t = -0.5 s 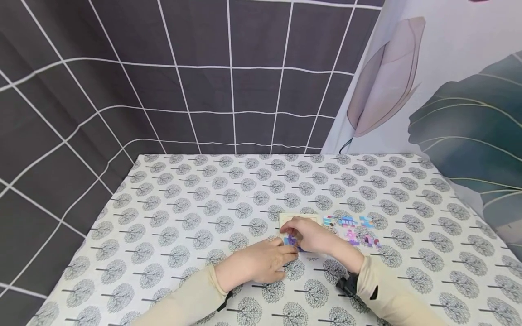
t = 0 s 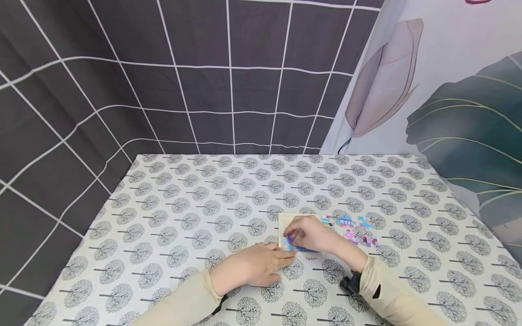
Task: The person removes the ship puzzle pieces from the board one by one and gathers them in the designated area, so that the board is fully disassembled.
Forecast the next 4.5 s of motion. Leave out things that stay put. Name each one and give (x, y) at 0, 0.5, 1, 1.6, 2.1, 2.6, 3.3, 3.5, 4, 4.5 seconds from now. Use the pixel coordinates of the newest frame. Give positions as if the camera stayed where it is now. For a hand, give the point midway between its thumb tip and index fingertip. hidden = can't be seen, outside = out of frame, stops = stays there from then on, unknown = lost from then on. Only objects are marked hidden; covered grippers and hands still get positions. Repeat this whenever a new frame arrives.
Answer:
light blue corner puzzle piece: (288, 242) (288, 242) (287, 242) (292, 241) (308, 245) (323, 250) (335, 255) (336, 257) stops
right hand: (292, 242) (291, 245) (291, 243) (296, 239) (311, 242) (326, 245) (338, 251) (339, 253) stops

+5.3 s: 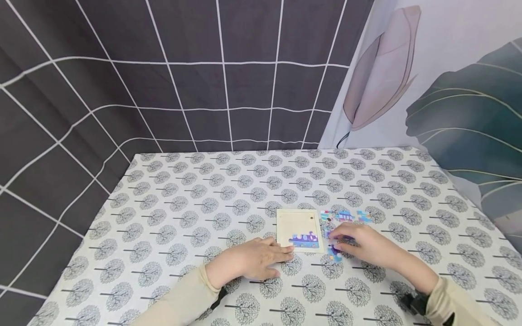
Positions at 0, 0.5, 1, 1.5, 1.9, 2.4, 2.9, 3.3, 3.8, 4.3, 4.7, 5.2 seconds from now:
purple ship hull puzzle piece with portholes: (301, 241) (301, 241) (301, 241) (301, 240) (301, 240) (301, 240) (300, 240) (300, 240) (301, 235) (310, 235) (318, 240) (338, 244)
left hand: (291, 268) (292, 266) (293, 268) (301, 264) (306, 263) (307, 263) (301, 267) (298, 266) (298, 267) (302, 263) stops
right hand: (336, 243) (323, 233) (309, 235) (305, 243) (305, 246) (305, 246) (304, 245) (303, 244) (303, 238) (312, 237) (323, 243) (340, 248)

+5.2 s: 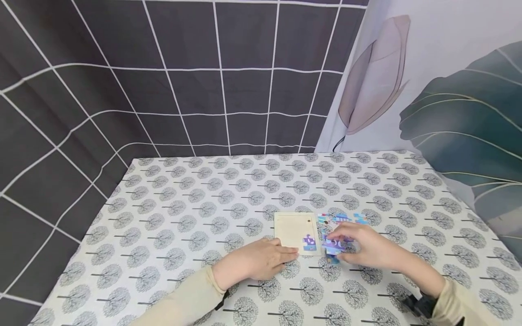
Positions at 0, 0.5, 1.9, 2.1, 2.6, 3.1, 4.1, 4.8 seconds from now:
purple ship hull puzzle piece with portholes: (334, 245) (345, 256) (353, 258) stops
right hand: (337, 250) (348, 261) (357, 262) (356, 258) (349, 250) (335, 242) (310, 243) (310, 243)

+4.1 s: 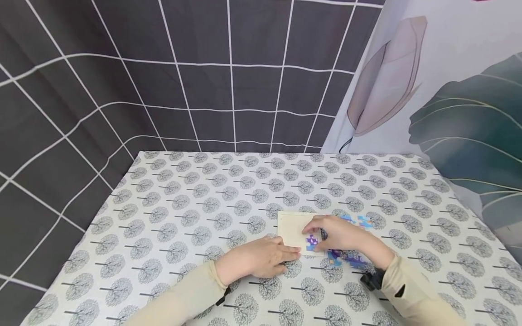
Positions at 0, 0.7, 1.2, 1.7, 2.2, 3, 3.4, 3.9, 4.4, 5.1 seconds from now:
purple and blue corner puzzle piece: (312, 243) (311, 243) (312, 242) (312, 242) (313, 242) (314, 242) (322, 238) (341, 238) (360, 247) (374, 255)
right hand: (313, 244) (313, 244) (314, 248) (313, 249) (314, 248) (315, 247) (322, 242) (342, 243) (360, 251) (375, 259)

